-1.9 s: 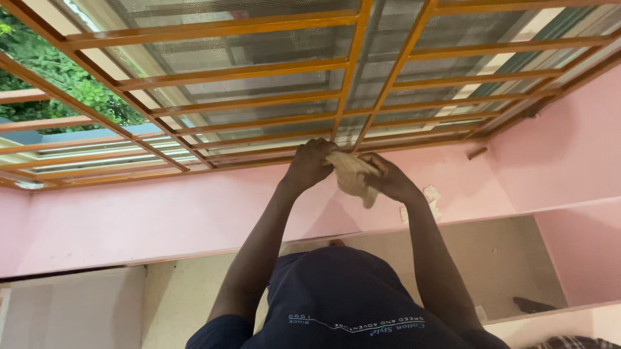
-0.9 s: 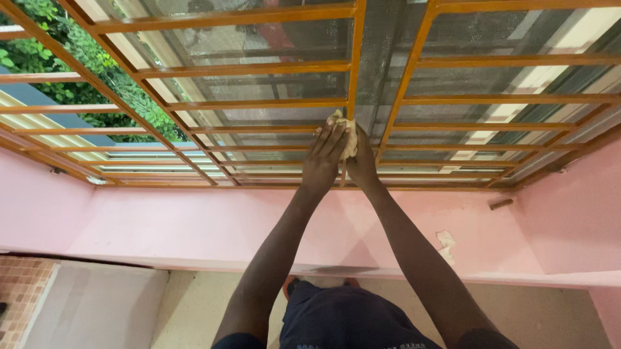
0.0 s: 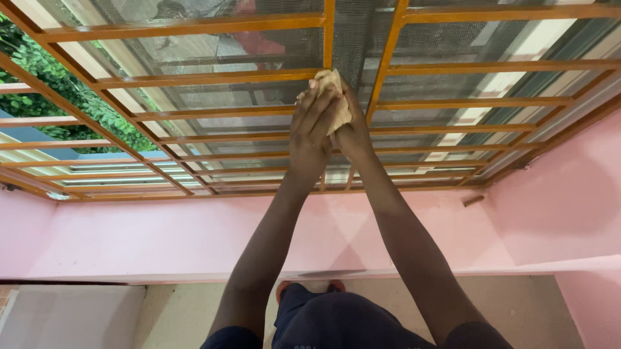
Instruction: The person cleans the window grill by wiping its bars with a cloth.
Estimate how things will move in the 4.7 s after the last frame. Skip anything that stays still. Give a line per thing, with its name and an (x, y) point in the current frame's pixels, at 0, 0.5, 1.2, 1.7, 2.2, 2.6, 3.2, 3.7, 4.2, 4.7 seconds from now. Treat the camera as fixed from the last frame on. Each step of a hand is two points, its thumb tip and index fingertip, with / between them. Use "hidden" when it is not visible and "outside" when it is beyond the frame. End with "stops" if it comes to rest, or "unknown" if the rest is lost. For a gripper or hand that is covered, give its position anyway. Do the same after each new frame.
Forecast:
beige cleaning cloth: (331, 99) (319, 160) (370, 93) (368, 134) (367, 162) (431, 92) (530, 83) (438, 90) (507, 118) (419, 121)
left hand: (330, 121)/(338, 107) (313, 181)/(326, 162) (358, 118)/(350, 82) (358, 151)/(365, 117) (362, 181)/(361, 147) (407, 115)/(427, 85) (510, 111)/(537, 77) (423, 109)/(438, 76) (493, 140)/(511, 107) (397, 141)/(411, 111)
right hand: (333, 122)/(336, 84) (341, 169)/(334, 145) (354, 117)/(369, 87) (368, 149)/(368, 124) (375, 184)/(376, 153) (441, 111)/(428, 95) (522, 106)/(543, 76) (449, 106)/(446, 77) (514, 139)/(526, 102) (434, 139)/(431, 113)

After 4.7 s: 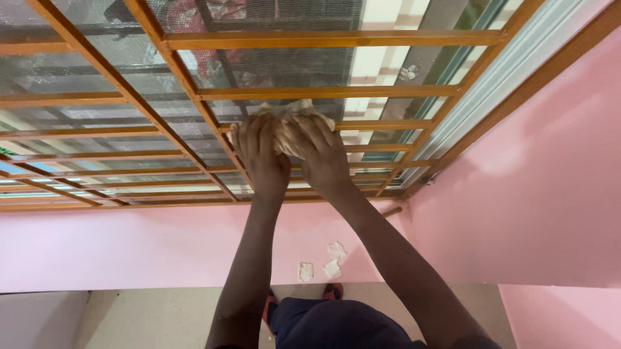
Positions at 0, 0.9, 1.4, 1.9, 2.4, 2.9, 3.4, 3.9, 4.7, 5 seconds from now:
beige cleaning cloth: (284, 127) (279, 153) (375, 153) (278, 169) (374, 172) (270, 187) (371, 179) (312, 192) (320, 189) (284, 190)
left hand: (268, 146)/(274, 116) (266, 163)/(269, 143) (366, 178)/(370, 154) (263, 183)/(267, 158) (367, 184)/(372, 163) (260, 197)/(270, 181) (362, 183)/(370, 171) (297, 202)/(303, 187) (309, 200)/(313, 182) (274, 200)/(274, 182)
right hand: (305, 145)/(289, 119) (286, 166)/(279, 143) (384, 177)/(382, 153) (292, 182)/(279, 160) (379, 184)/(381, 162) (290, 198)/(275, 181) (385, 191)/(377, 170) (328, 203)/(321, 181) (330, 194)/(325, 178) (303, 196)/(290, 185)

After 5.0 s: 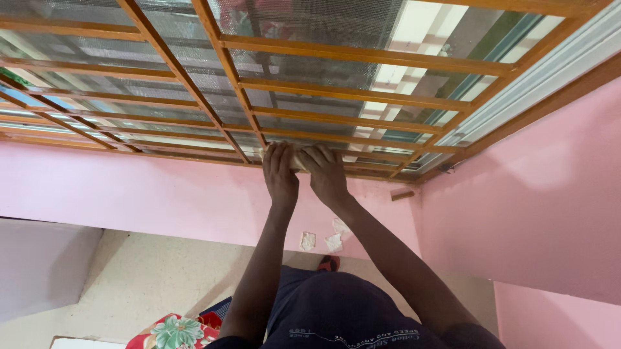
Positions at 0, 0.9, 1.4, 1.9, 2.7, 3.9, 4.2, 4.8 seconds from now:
beige cleaning cloth: (297, 158) (345, 155) (331, 144) (392, 149) (357, 146) (312, 121) (405, 122) (310, 91)
left hand: (285, 166)/(288, 148) (330, 168)/(346, 153) (312, 150)/(328, 132) (382, 160)/(389, 136) (349, 156)/(354, 132) (293, 131)/(304, 102) (400, 140)/(406, 107) (283, 102)/(299, 74)
right hand: (314, 167)/(303, 154) (354, 168)/(352, 147) (347, 160)/(339, 140) (397, 163)/(398, 138) (365, 159)/(362, 134) (324, 136)/(314, 108) (415, 146)/(412, 111) (325, 117)/(317, 85)

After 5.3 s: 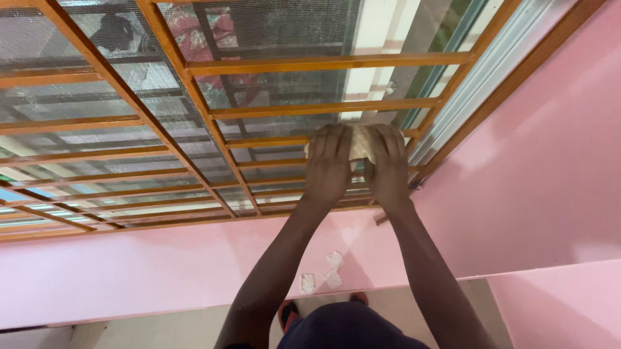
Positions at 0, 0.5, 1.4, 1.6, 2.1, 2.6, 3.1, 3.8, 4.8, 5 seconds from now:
beige cleaning cloth: (358, 142) (372, 109) (398, 116) (365, 137) (316, 146) (443, 127) (413, 139) (421, 151) (282, 174) (351, 162)
left hand: (342, 152)/(342, 125) (364, 135)/(370, 102) (387, 147)/(398, 120) (351, 155)/(364, 134) (301, 168)/(307, 141) (452, 152)/(473, 134) (423, 166)/(440, 146) (424, 174)/(440, 158) (269, 191)/(278, 171) (338, 179)/(350, 158)
right hand: (369, 162)/(363, 129) (378, 131)/(381, 93) (414, 149)/(413, 112) (374, 160)/(372, 125) (341, 158)/(324, 138) (445, 146)/(468, 121) (409, 155)/(421, 135) (417, 170)/(436, 144) (305, 188)/(291, 161) (366, 181)/(360, 150)

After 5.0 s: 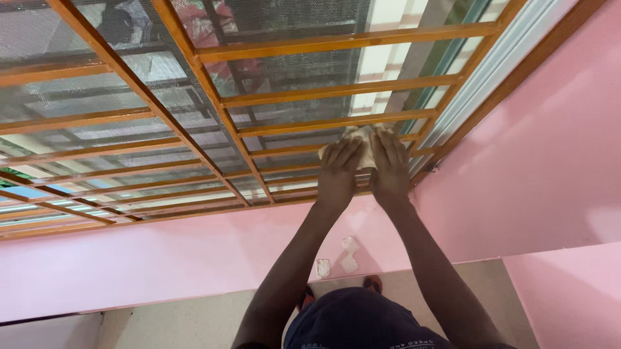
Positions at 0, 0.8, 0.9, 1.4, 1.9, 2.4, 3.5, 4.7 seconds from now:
beige cleaning cloth: (363, 146) (272, 142) (274, 141) (406, 124) (315, 131) (287, 103) (288, 145) (435, 124)
left hand: (350, 163)/(363, 142) (258, 162)/(271, 133) (259, 162)/(269, 131) (403, 153)/(409, 125) (306, 155)/(317, 132) (264, 128)/(276, 99) (262, 166)/(276, 132) (440, 143)/(455, 119)
right hand: (378, 166)/(373, 133) (295, 158)/(279, 131) (297, 158)/(280, 130) (414, 152)/(415, 113) (337, 153)/(325, 118) (312, 129)/(289, 106) (311, 159)/(290, 136) (439, 142)/(457, 109)

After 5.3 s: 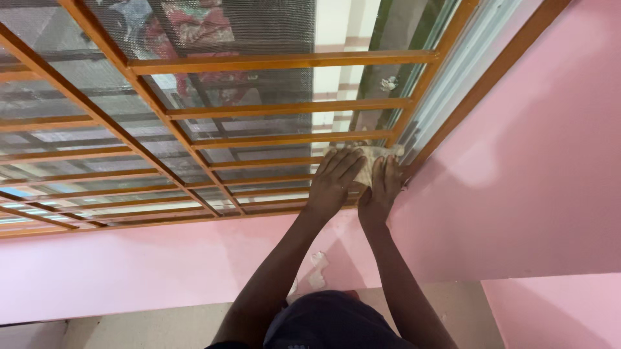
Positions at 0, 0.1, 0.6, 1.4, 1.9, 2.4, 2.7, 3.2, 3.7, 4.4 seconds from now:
beige cleaning cloth: (368, 165) (343, 166) (249, 181) (255, 194) (359, 185) (266, 204) (300, 197) (322, 206) (301, 212) (382, 182)
left hand: (354, 181)/(363, 160) (330, 181)/(340, 161) (235, 199)/(240, 173) (240, 205)/(248, 183) (346, 197)/(356, 180) (253, 214)/(261, 192) (285, 206)/(290, 188) (301, 217)/(316, 200) (287, 222)/(294, 206) (381, 199)/(393, 188)
right hand: (373, 189)/(381, 160) (353, 190)/(359, 161) (271, 194)/(255, 167) (277, 204)/(263, 182) (373, 200)/(368, 177) (288, 211)/(270, 189) (321, 205)/(306, 186) (341, 221)/(330, 201) (325, 222)/(308, 204) (375, 187)/(380, 177)

